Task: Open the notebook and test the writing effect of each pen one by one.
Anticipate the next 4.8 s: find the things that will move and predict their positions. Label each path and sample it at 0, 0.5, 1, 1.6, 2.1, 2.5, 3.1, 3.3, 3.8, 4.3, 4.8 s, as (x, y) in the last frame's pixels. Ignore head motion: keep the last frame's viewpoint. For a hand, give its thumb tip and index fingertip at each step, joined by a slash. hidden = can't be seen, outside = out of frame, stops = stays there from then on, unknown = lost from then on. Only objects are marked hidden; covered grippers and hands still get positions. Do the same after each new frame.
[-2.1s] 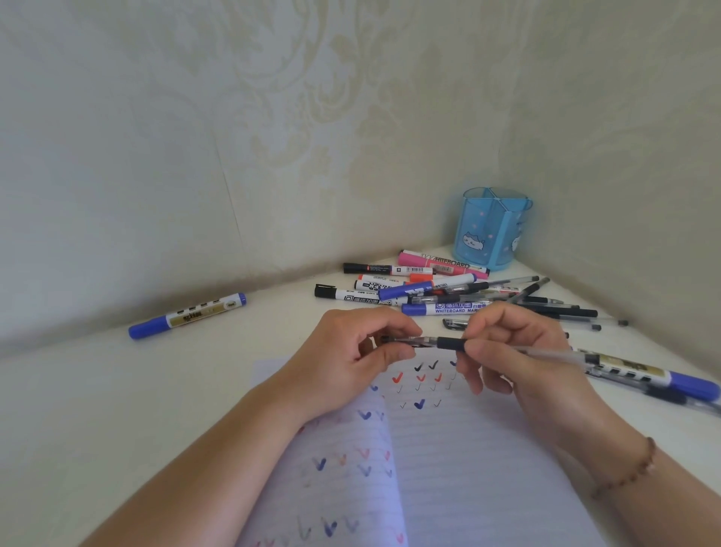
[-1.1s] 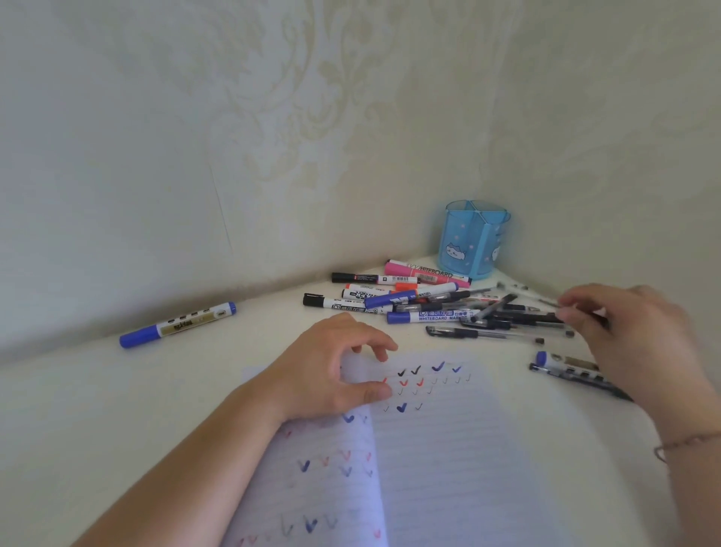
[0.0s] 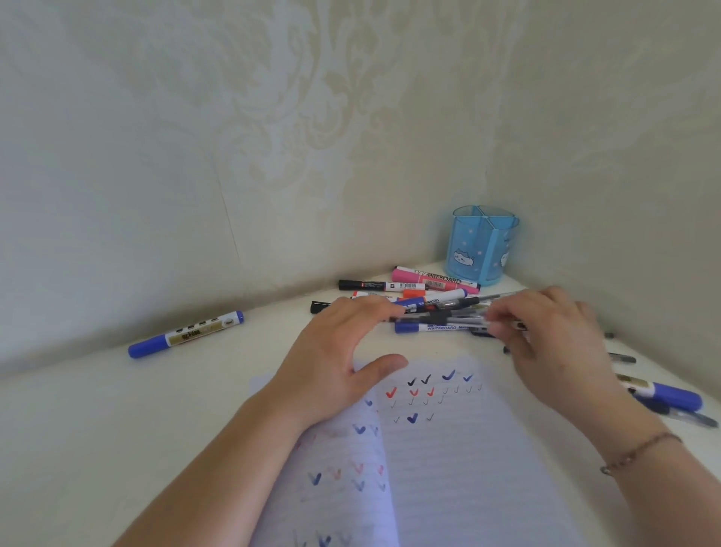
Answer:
clear gel pen with black grip: (462, 321) (470, 369) (504, 370) (499, 370) (497, 361) (469, 365) (474, 358) (537, 319) (579, 366) (598, 375) (598, 375)
clear gel pen with black grip: (537, 335) (537, 335) (537, 335) (537, 335) (537, 335) (537, 335) (537, 335) (537, 335) (537, 335) (537, 335) (539, 318)
blue marker with gold label: (648, 390) (648, 390) (648, 390) (648, 390) (648, 390) (648, 390) (648, 390) (648, 390) (588, 375) (634, 394) (634, 394)
left hand: (405, 351)/(401, 311) (419, 361)/(423, 360) (370, 339)/(398, 313) (391, 350)/(404, 326) (393, 353)/(404, 338) (401, 360)/(412, 348) (408, 371)/(418, 336) (416, 374)/(411, 302) (400, 356)/(404, 331) (394, 350)/(399, 338) (394, 342)/(398, 318)
right hand: (496, 325)/(491, 320) (425, 352)/(440, 367) (438, 371)/(469, 389) (457, 376)/(490, 390) (465, 351)/(465, 356) (433, 371)/(446, 364) (434, 368)/(435, 356) (529, 303)/(516, 306) (542, 376)/(551, 351) (577, 335)/(569, 324) (556, 309)/(547, 310)

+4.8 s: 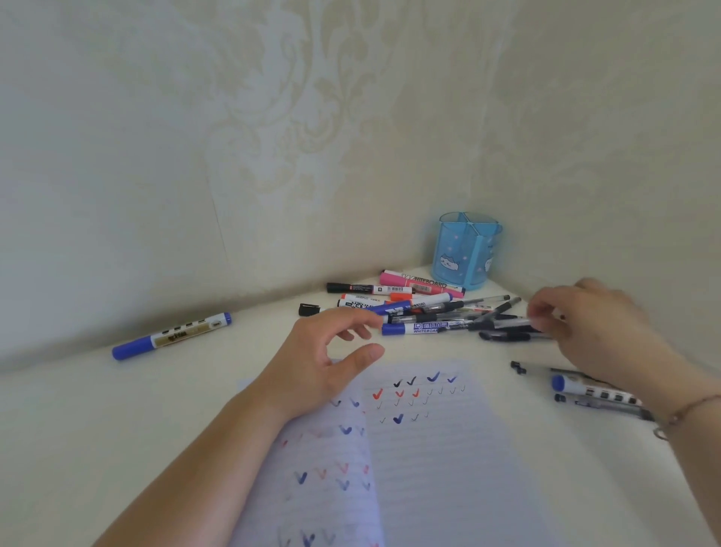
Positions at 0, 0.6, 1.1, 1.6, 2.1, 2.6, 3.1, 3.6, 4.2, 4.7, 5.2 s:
clear gel pen with black grip: (518, 323) (435, 361) (448, 367) (492, 367) (493, 364) (493, 362) (471, 365) (450, 365) (444, 363) (284, 316) (178, 355)
left hand: (380, 345)/(385, 322) (397, 357)/(399, 369) (402, 380)/(399, 352) (357, 344)/(389, 311) (356, 340)/(397, 322) (361, 344)/(396, 327) (384, 354)/(396, 346) (387, 358)/(399, 349) (383, 354)/(398, 353) (272, 316)/(280, 317) (152, 364)/(154, 345)
right hand: (535, 313)/(527, 314) (398, 347)/(410, 360) (423, 347)/(406, 343) (430, 377)/(469, 394) (441, 378)/(471, 389) (445, 378)/(471, 384) (445, 359)/(425, 350) (424, 367)/(426, 362) (416, 367)/(416, 363) (398, 373)/(395, 357) (399, 372)/(394, 362)

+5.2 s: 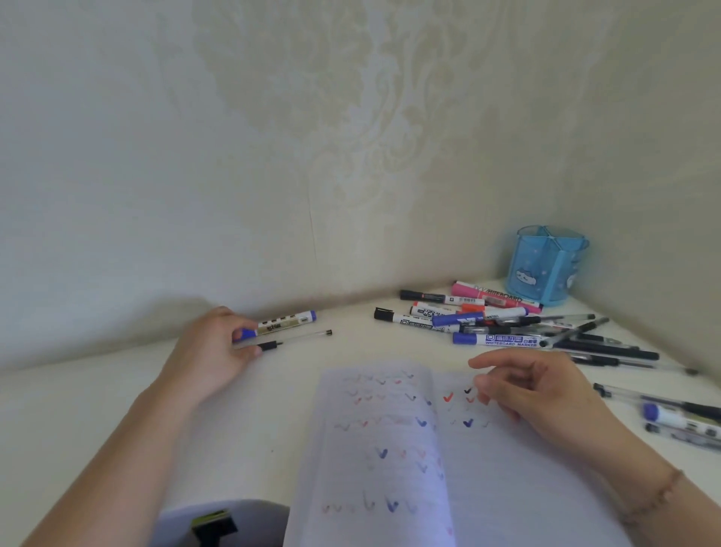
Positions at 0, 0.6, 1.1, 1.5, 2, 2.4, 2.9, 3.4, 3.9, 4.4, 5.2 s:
clear gel pen with black grip: (622, 363) (622, 360) (572, 347) (492, 346) (496, 357) (497, 351) (498, 353) (492, 361) (574, 318) (604, 367) (594, 384)
left hand: (256, 348)/(257, 332) (450, 367)/(426, 367) (483, 344)/(469, 307) (485, 351)/(464, 348) (481, 360)/(444, 368) (479, 351)/(465, 331) (470, 354)/(481, 340) (470, 363)/(478, 372) (438, 325)/(467, 319) (467, 363)/(465, 355) (466, 362)/(471, 357)
right hand: (473, 378)/(468, 368) (653, 363)/(616, 350) (580, 342)/(568, 342) (502, 345)/(488, 345) (495, 352)/(484, 359) (502, 345)/(485, 348) (492, 352)/(485, 356) (484, 359)/(487, 373) (576, 328)/(553, 299) (527, 358)/(531, 371) (530, 394)/(566, 410)

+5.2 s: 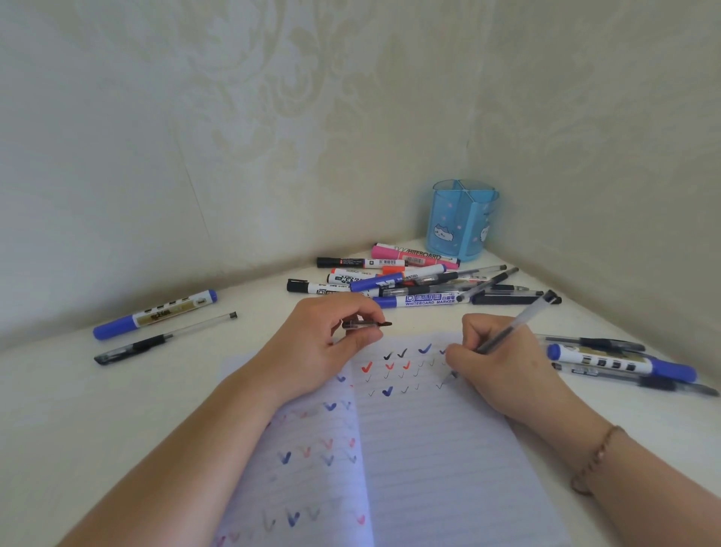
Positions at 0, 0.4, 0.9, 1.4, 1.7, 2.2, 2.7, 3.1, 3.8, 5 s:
clear gel pen with black grip: (501, 336) (482, 334) (462, 334) (547, 270) (568, 309) (564, 322) stops
solid black pen with gold tip: (516, 300) (516, 300) (516, 300) (516, 300) (516, 300) (516, 300) (518, 278) (402, 313) (465, 292) (454, 314)
left hand: (381, 327)/(386, 321) (378, 330)/(392, 314) (388, 328)/(404, 318) (404, 343)/(398, 281) (391, 328)/(394, 295) (384, 325)/(390, 313) (382, 322)/(388, 307) (389, 321)/(396, 331) (385, 342)/(394, 331) (383, 338)/(391, 322)
right hand: (447, 351)/(480, 363) (455, 339)/(435, 327) (437, 339)/(435, 335) (526, 277)/(519, 272) (571, 316)/(569, 316) (545, 295)/(535, 287) (549, 283)/(545, 285) (417, 308)/(423, 313) (465, 311)/(452, 311) (437, 334)/(430, 326)

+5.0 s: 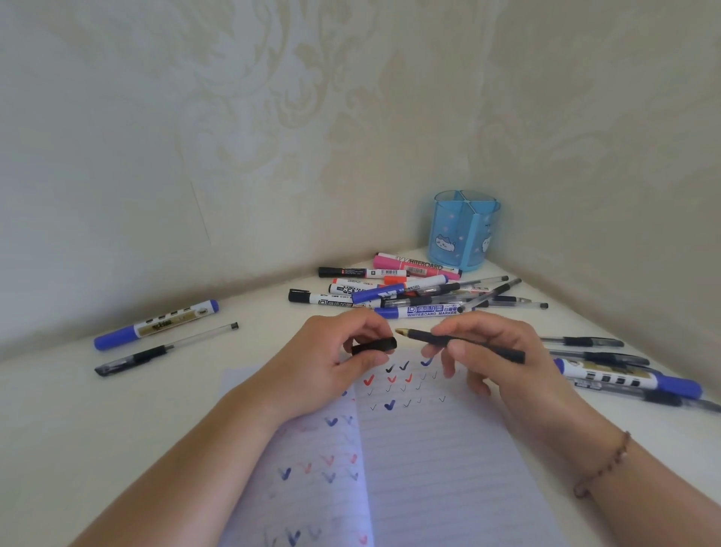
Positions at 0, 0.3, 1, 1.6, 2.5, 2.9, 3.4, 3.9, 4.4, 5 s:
solid black pen with gold tip: (462, 344) (440, 343) (398, 341) (188, 342) (204, 378) stops
clear gel pen with black grip: (491, 294) (491, 294) (491, 294) (491, 294) (487, 300) (503, 275) (453, 326) (471, 335) (536, 350) (525, 354)
left hand: (386, 351)/(393, 335) (385, 345)/(392, 332) (377, 341)/(379, 333) (190, 349)/(197, 346) (350, 349)/(338, 369) (394, 318)/(376, 306) (410, 325)/(415, 330) (431, 348)/(434, 331) (384, 330)/(414, 284) (400, 344)/(414, 333)
right hand: (440, 349)/(433, 341) (464, 341)/(442, 332) (401, 374)/(402, 308) (395, 387)/(389, 361) (468, 312)/(453, 290) (495, 271)/(492, 266) (411, 326)/(426, 328) (437, 317)/(426, 319) (461, 351)/(499, 375) (466, 362)/(499, 377)

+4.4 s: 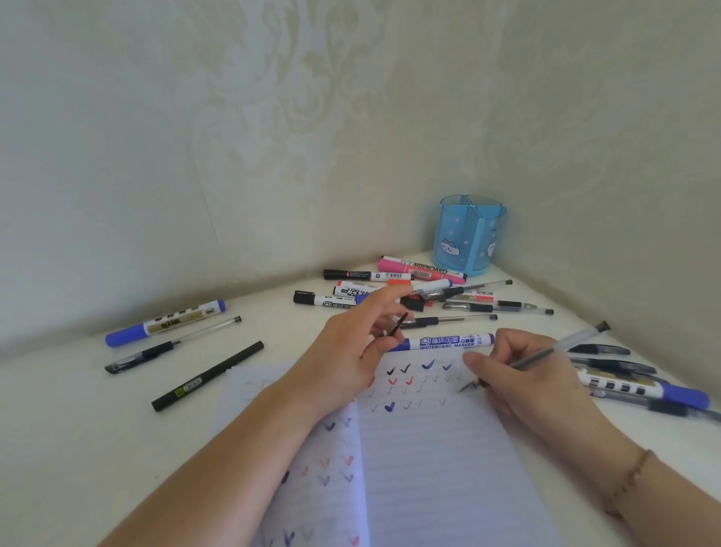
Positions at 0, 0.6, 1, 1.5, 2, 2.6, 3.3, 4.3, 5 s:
clear gel pen with black grip: (535, 356) (524, 360) (526, 355) (502, 357) (483, 350) (572, 278) (582, 369) hidden (618, 375)
white whiteboard marker with blue cap and blue print: (445, 342) (445, 342) (445, 342) (445, 342) (445, 342) (445, 342) (435, 341) (457, 323) (481, 362)
left hand: (386, 333)/(416, 288) (402, 348)/(416, 336) (409, 352)/(420, 334) (413, 354)/(421, 338) (408, 353)/(435, 313) (420, 344)/(422, 316) (399, 345)/(405, 344) (396, 314)/(414, 304) (439, 357)/(440, 369)
right hand: (463, 355)/(500, 380) (467, 367)/(500, 382) (492, 347)/(474, 343) (461, 356)/(463, 350) (455, 356)/(447, 340) (583, 285)/(567, 265) (587, 358)/(570, 370) (467, 366)/(456, 313) (423, 356)/(449, 359)

